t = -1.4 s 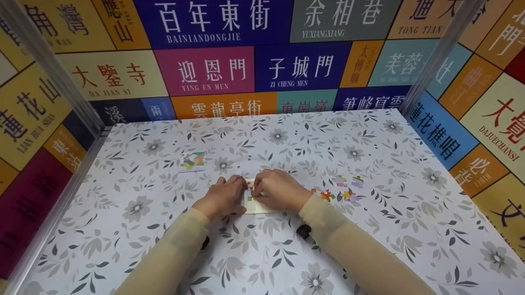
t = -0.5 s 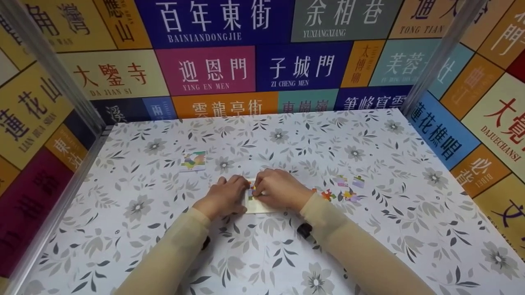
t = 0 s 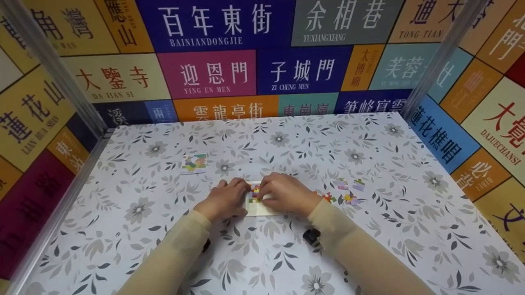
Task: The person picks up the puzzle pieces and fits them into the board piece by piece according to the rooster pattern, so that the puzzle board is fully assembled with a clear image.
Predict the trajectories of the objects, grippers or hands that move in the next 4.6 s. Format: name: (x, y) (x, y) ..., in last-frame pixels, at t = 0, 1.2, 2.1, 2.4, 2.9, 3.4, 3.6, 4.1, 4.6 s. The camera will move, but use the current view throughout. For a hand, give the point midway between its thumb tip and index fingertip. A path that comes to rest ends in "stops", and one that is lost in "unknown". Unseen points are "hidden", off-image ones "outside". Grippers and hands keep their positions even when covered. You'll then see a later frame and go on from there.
green and dark multicolored puzzle piece: (316, 193) hidden (311, 197) (311, 197) (311, 197) (311, 197) (310, 197) (307, 197) (298, 197)
right hand: (267, 196) (298, 187) (315, 192) (319, 193) (320, 194) (319, 194) (319, 195) (315, 195) (307, 194)

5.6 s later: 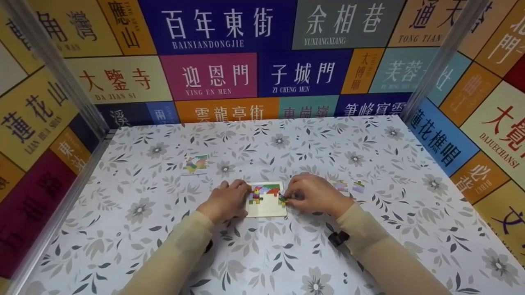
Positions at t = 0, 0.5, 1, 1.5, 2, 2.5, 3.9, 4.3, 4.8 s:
green and dark multicolored puzzle piece: (283, 200) (273, 200) (267, 200) stops
right hand: (292, 197) (282, 197) (275, 197) (273, 196) (272, 196) (273, 197) (299, 194) (306, 193) (317, 190)

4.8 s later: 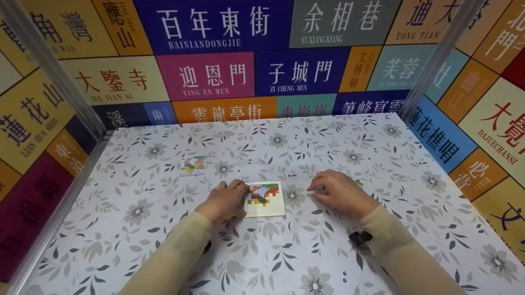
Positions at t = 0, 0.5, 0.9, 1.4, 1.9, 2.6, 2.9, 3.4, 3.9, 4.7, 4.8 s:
orange and red puzzle piece: (326, 197) (326, 197) (325, 199) (324, 198) (322, 198) (320, 199) (317, 198) (309, 199) (298, 199) (286, 199) (285, 199)
right hand: (315, 189) (327, 191) (332, 194) (332, 195) (330, 194) (327, 198) (326, 197) (317, 198) (307, 198) (296, 197) (295, 197)

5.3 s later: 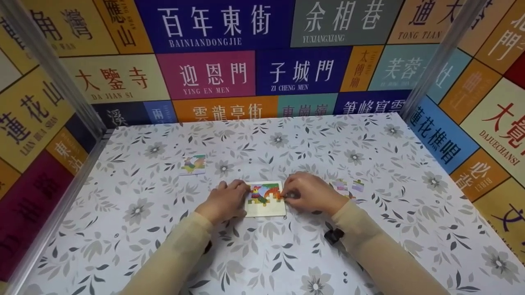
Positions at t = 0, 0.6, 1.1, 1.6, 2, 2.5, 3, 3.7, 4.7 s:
right hand: (289, 195) (283, 196) (282, 196) (278, 197) (280, 196) (293, 196) (309, 189) (326, 184) (343, 181)

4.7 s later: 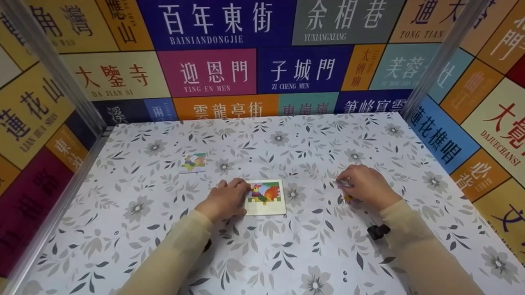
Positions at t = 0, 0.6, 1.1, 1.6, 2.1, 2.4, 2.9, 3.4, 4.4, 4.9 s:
pink and lilac puzzle piece: (342, 184) (340, 185) (330, 187) (318, 189) (308, 195) (302, 196) (292, 201) (277, 201) (254, 207) (251, 207)
right hand: (343, 180) (343, 182) (334, 183) (321, 186) (312, 191) (308, 192) (297, 198) (280, 202) (260, 205) (259, 205)

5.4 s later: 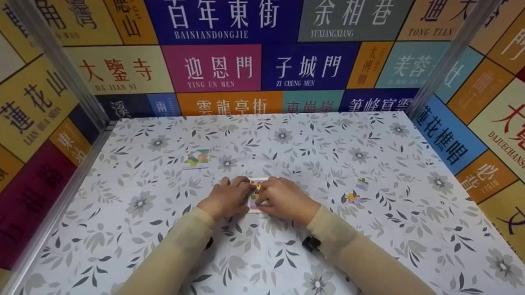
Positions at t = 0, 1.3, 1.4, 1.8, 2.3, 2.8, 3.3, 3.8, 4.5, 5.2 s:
right hand: (263, 203) (261, 202) (260, 203) (259, 203) (272, 198) (290, 194) (306, 188) (323, 183) (339, 179) (356, 179)

